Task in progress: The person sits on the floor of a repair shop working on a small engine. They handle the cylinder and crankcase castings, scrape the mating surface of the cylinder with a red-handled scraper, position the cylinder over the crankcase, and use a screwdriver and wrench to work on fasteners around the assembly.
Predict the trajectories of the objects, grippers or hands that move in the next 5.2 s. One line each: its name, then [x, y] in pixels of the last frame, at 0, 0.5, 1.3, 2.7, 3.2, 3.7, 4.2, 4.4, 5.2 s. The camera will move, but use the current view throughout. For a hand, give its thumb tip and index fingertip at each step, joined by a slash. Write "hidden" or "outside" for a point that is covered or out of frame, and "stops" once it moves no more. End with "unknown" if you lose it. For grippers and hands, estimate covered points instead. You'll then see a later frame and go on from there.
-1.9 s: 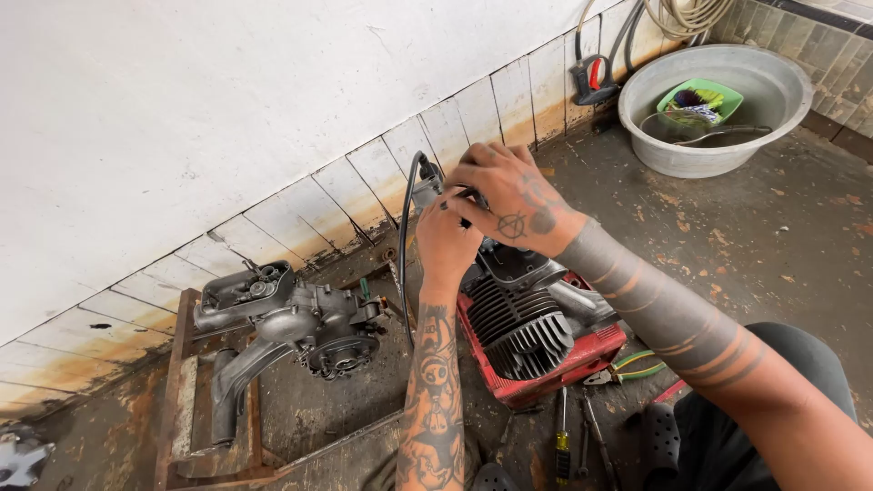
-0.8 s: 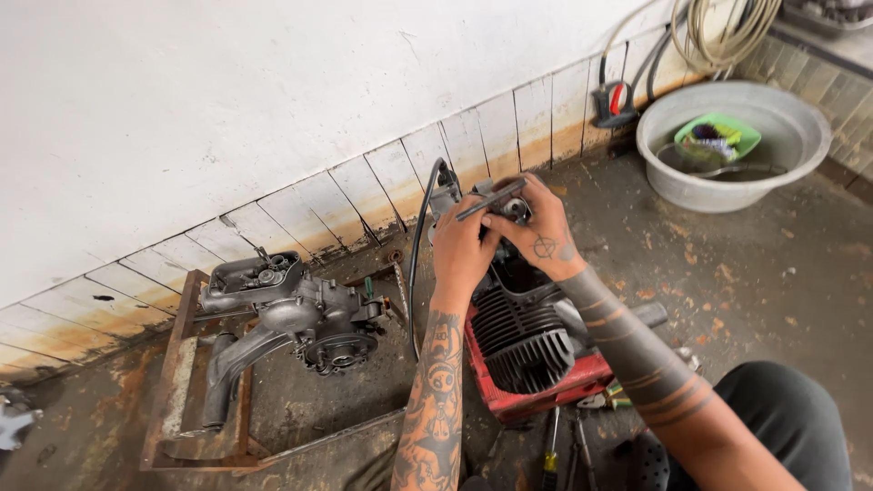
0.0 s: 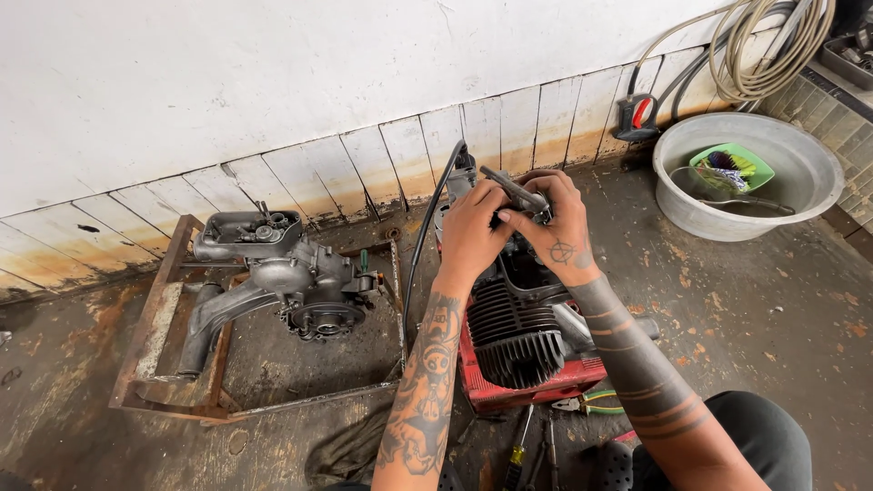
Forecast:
metal T-handle socket wrench: [513, 190] [521, 182] [521, 186] [515, 190] [523, 186] [528, 185] [525, 184] [522, 186] [571, 171]
left hand: [518, 205]/[504, 212] [521, 209]/[511, 204] [521, 211]/[511, 197] [520, 208]/[509, 212] [528, 216]/[517, 204] [525, 217]/[517, 211] [529, 216]/[519, 209] [524, 203]/[512, 212] [502, 216]/[510, 170]
right hand: [499, 212]/[524, 197] [510, 201]/[520, 183] [507, 206]/[517, 194] [506, 208]/[519, 197] [511, 204]/[518, 194] [510, 200]/[508, 194] [524, 193]/[513, 189] [511, 205]/[522, 194] [561, 183]/[545, 177]

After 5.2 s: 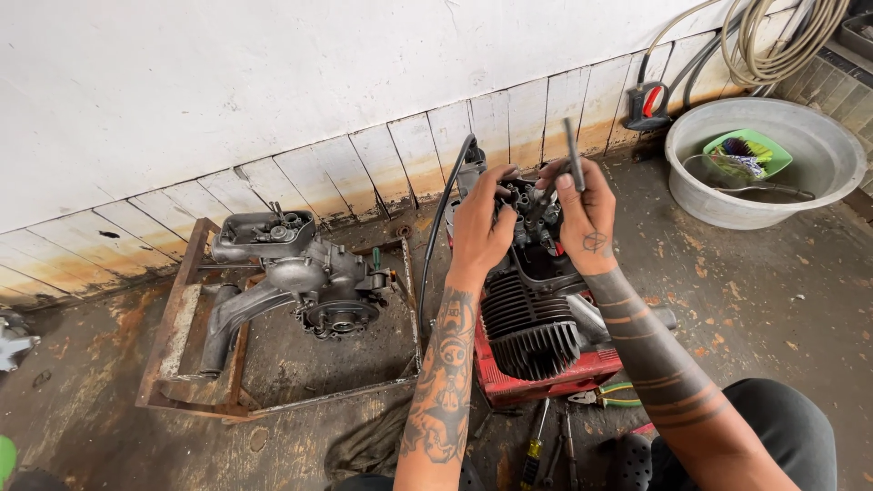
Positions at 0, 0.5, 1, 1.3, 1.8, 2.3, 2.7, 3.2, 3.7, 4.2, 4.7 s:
metal T-handle socket wrench: [574, 161] [706, 263] [574, 413] [592, 445] [588, 428] [595, 433] [602, 438] stops
grey metal carburetor: [533, 213] [533, 213] [533, 213] [533, 213] [533, 213] [533, 213] [533, 213] [536, 202] [541, 187] [571, 280] [571, 441]
left hand: [506, 208]/[512, 163] [527, 262]/[524, 259] [568, 420]/[572, 412] [559, 421]/[565, 405] [531, 413]/[533, 390] [481, 317]/[475, 292] [531, 213]/[522, 178] [520, 203]/[523, 183] [527, 186]/[529, 153] [499, 315]/[480, 256] [499, 421]/[554, 411]
right hand: [564, 173]/[548, 169] [704, 270]/[708, 268] [575, 419]/[569, 411] [592, 450]/[600, 447] [598, 439]/[586, 422] [615, 426]/[596, 424] [561, 201]/[560, 179] [547, 206]/[554, 185] [551, 182]/[561, 165] [604, 266]/[617, 247] [599, 458]/[605, 428]

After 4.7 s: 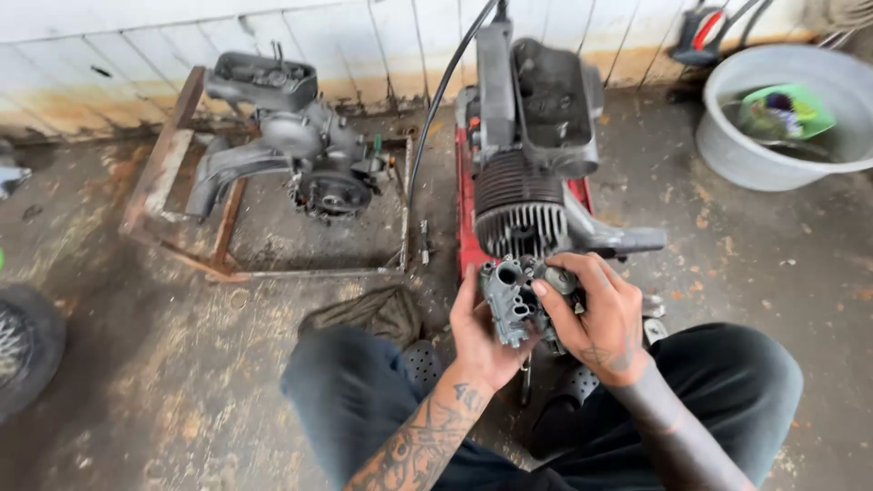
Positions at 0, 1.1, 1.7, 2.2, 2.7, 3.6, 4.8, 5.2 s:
grey metal carburetor: [521, 297] [467, 281] [490, 285] [501, 280] [514, 304] [459, 338] [387, 345] [389, 351]
carburetor mounting bolt: hidden [493, 267] [522, 269] [526, 251] [570, 253] [548, 292] hidden [451, 339]
left hand: [462, 266]/[511, 268] [421, 262]/[465, 250] [449, 264]/[488, 255] [461, 259]/[503, 260] [480, 268]/[509, 272] [446, 333]/[455, 315] [381, 339]/[372, 341] [385, 338]/[379, 345]
right hand: [538, 281]/[548, 259] [488, 307]/[491, 283] [509, 309]/[510, 289] [530, 286]/[530, 268] [581, 251]/[564, 246] [543, 305]/[538, 301] [424, 324]/[426, 324] [381, 349]/[390, 331]

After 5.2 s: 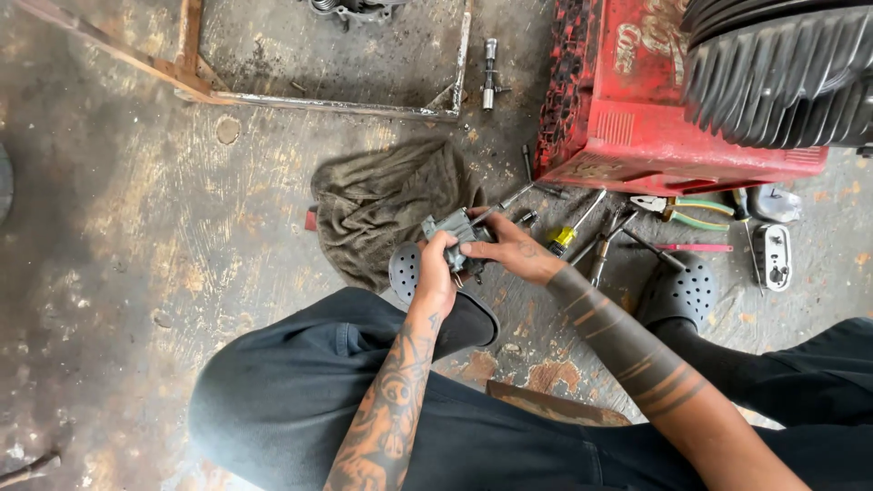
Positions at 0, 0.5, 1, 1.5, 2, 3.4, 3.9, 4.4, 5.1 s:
grey metal carburetor: [460, 243] [501, 253] [497, 239] [503, 219] [517, 224] stops
large dark-handled screwdriver: [602, 256] [602, 256] [602, 256] [602, 256] [602, 256] [590, 249] [738, 216] hidden hidden
left hand: [457, 227]/[443, 230] [469, 237]/[431, 229] [475, 241]/[445, 234] [474, 238]/[445, 231] [517, 206]/[477, 174] [712, 223]/[685, 203] [783, 243]/[747, 196] unknown
right hand: [458, 251]/[460, 214] [491, 275]/[501, 237] [508, 261]/[496, 225] [506, 242]/[509, 200] [521, 240]/[526, 182] [593, 278]/[580, 270] [605, 291]/[606, 267] unknown

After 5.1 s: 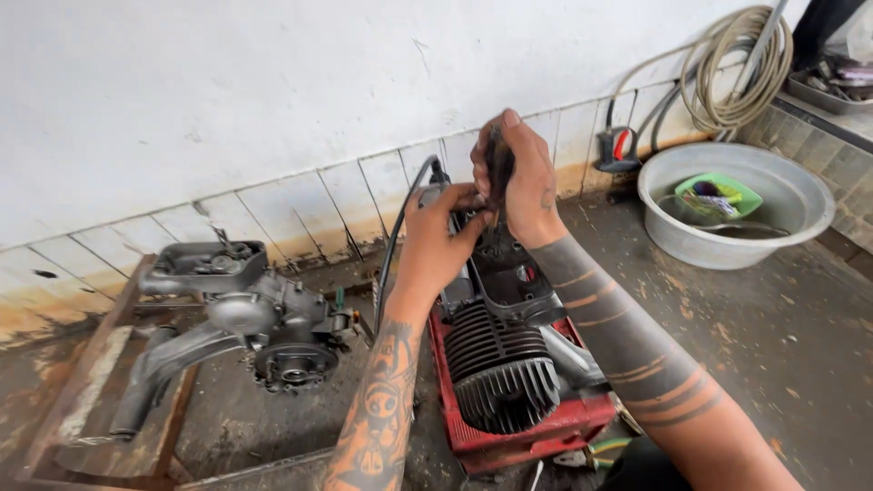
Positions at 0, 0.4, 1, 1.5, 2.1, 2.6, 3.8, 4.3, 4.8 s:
large dark-handled screwdriver: [498, 170] [491, 179] [474, 191] [468, 187] [461, 188] [472, 188] [462, 183] [472, 181] [471, 183]
left hand: [489, 215]/[483, 196] [486, 221]/[481, 206] [487, 228]/[481, 209] [490, 221]/[464, 223] [491, 213]/[466, 212] [491, 215]/[477, 206] [489, 214]/[473, 203] [492, 218]/[479, 192] [490, 220]/[482, 200]
right hand: [514, 113]/[484, 148] [505, 123]/[477, 156] [460, 135]/[461, 170] [445, 161]/[464, 143] [450, 170]/[442, 146] [473, 176]/[446, 147] [448, 183]/[442, 153] [462, 175]/[447, 139] [477, 174]/[453, 131]

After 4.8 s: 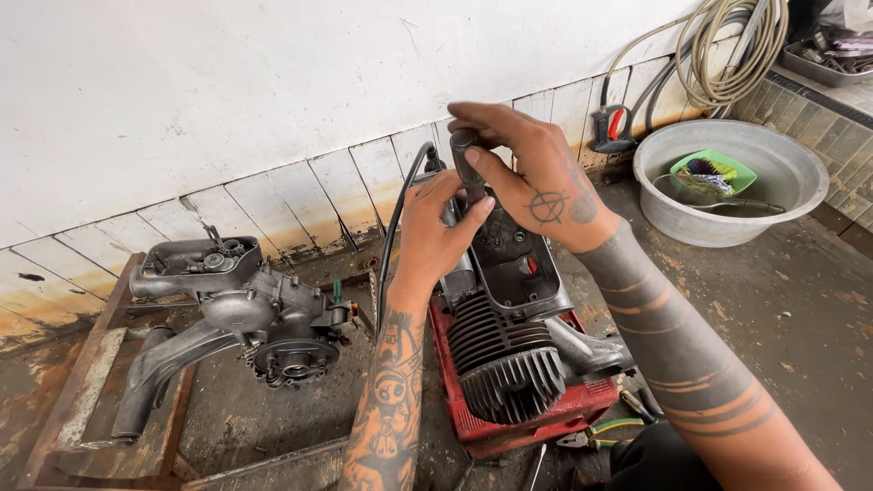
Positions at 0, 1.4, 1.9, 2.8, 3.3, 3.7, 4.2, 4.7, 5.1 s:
large dark-handled screwdriver: [469, 169] [473, 169] [476, 165] [500, 155] [543, 137] [598, 139] [678, 197] outside outside
engine with finned cylinder: [505, 311] [505, 311] [505, 311] [502, 309] [492, 312] [493, 317] [489, 336] stops
left hand: [490, 208]/[481, 187] [495, 206]/[470, 192] [496, 205]/[482, 190] [464, 228]/[462, 234] [463, 232]/[458, 237] [476, 241]/[463, 235] [487, 292]/[483, 277] outside outside
right hand: [477, 160]/[451, 114] [462, 157]/[450, 122] [476, 152]/[451, 119] [506, 141]/[478, 98] [551, 108]/[549, 56] [617, 108]/[634, 45] [730, 132]/[737, 67] outside/[474, 488] outside

